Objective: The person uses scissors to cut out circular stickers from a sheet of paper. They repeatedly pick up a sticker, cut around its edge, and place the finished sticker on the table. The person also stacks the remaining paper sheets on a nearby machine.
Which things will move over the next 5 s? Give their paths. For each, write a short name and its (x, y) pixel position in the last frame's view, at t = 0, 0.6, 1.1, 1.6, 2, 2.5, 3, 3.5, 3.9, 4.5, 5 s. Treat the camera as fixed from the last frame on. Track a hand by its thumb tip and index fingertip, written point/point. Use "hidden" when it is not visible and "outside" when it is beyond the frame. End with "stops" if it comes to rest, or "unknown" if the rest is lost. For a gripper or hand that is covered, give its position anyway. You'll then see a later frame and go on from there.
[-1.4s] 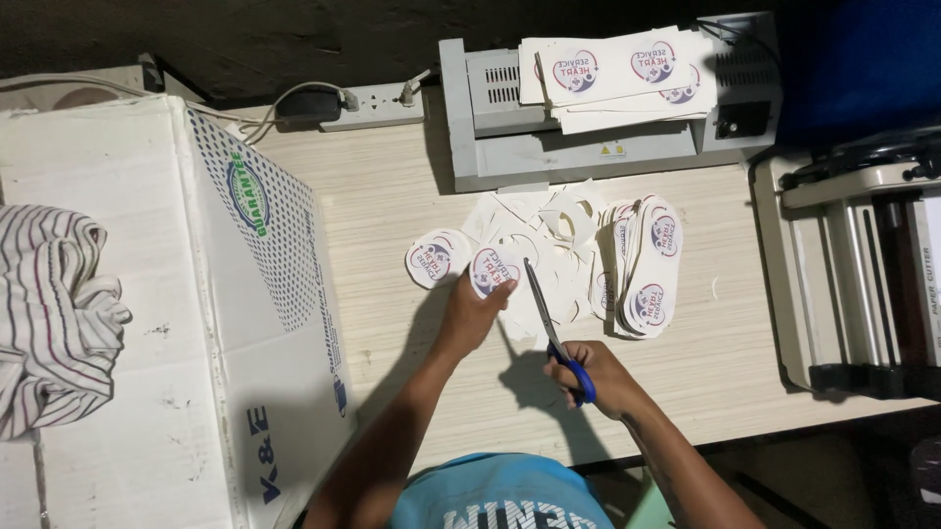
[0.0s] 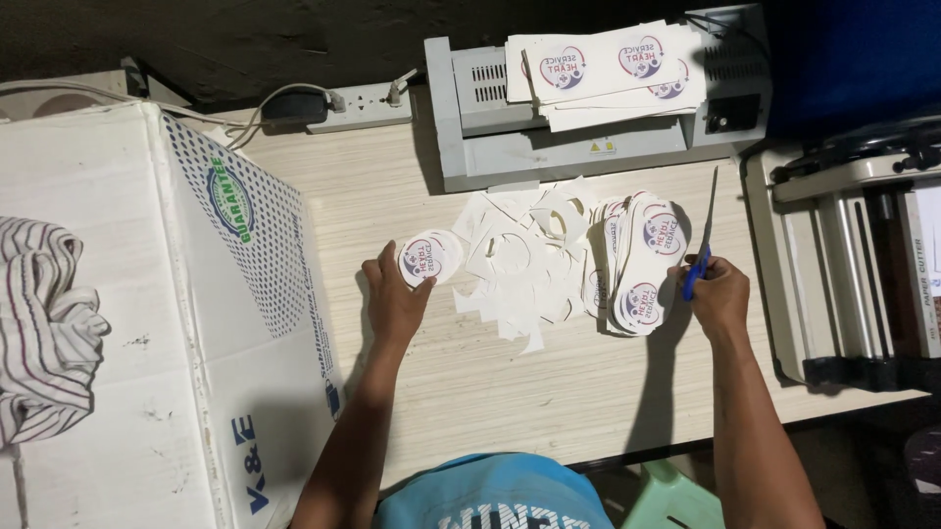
blue-handled scissors: (701, 256) (696, 256) (710, 256) (637, 294) (589, 377) (586, 374) (579, 371) (579, 361) (593, 356) (574, 299) (507, 373)
paper strip with two logos: (651, 269) (651, 269) (651, 269) (556, 288) (520, 300) (525, 311) (530, 317) (534, 300) hidden hidden hidden
round logo sticker: hidden hidden hidden hidden hidden hidden hidden hidden (518, 324) (494, 322) (468, 302)
left hand: (433, 283)/(389, 243) (499, 295)/(488, 266) (624, 352)/(632, 316) (554, 309)/(542, 254) (506, 328)/(524, 277) (509, 338)/(529, 286) (514, 339)/(537, 292) (522, 313)/(533, 272) (523, 300)/(515, 246) (507, 334)/(504, 312) (477, 309)/(474, 292)
right hand: (675, 269)/(687, 267) (671, 269)/(682, 265) (690, 273)/(693, 268) (611, 309)/(615, 302) (592, 431)/(608, 403) (587, 408)/(609, 405) (575, 417)/(594, 402) (569, 384)/(590, 387) (570, 381)/(581, 381) (533, 321)/(548, 314) (489, 405)/(491, 402)

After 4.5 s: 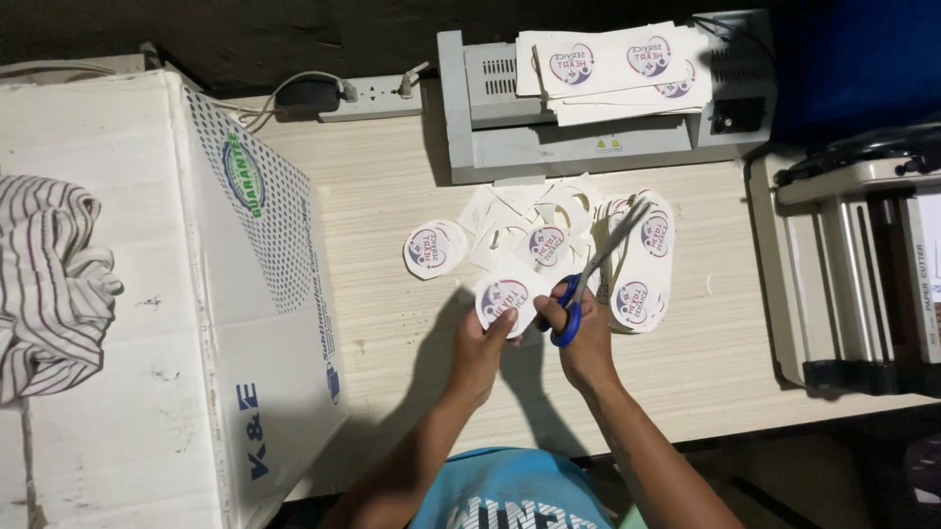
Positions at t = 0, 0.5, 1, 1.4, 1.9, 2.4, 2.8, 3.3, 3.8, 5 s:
blue-handled scissors: (584, 281) (516, 351) (512, 344) (525, 342) (550, 342) (514, 355) (524, 338) (544, 338) (564, 337) (572, 311)
round logo sticker: (504, 303) (480, 279) (482, 282) (480, 276) (480, 275) (476, 267) (488, 274) (492, 274) (496, 278) (451, 250)
left hand: (516, 313)/(514, 294) (488, 285)/(486, 270) (495, 292)/(488, 272) (492, 284)/(486, 264) (487, 287)/(484, 263) (493, 275)/(498, 275) (504, 287)/(510, 283) (505, 287)/(508, 273) (509, 295)/(507, 280) (461, 261)/(454, 252)
right hand: (543, 301)/(557, 296) (498, 380)/(499, 380) (493, 368)/(494, 374) (514, 372)/(519, 377) (544, 374)/(555, 378) (500, 383)/(504, 387) (505, 368)/(512, 370) (532, 364)/(540, 370) (557, 370)/(571, 374) (549, 336)/(554, 339)

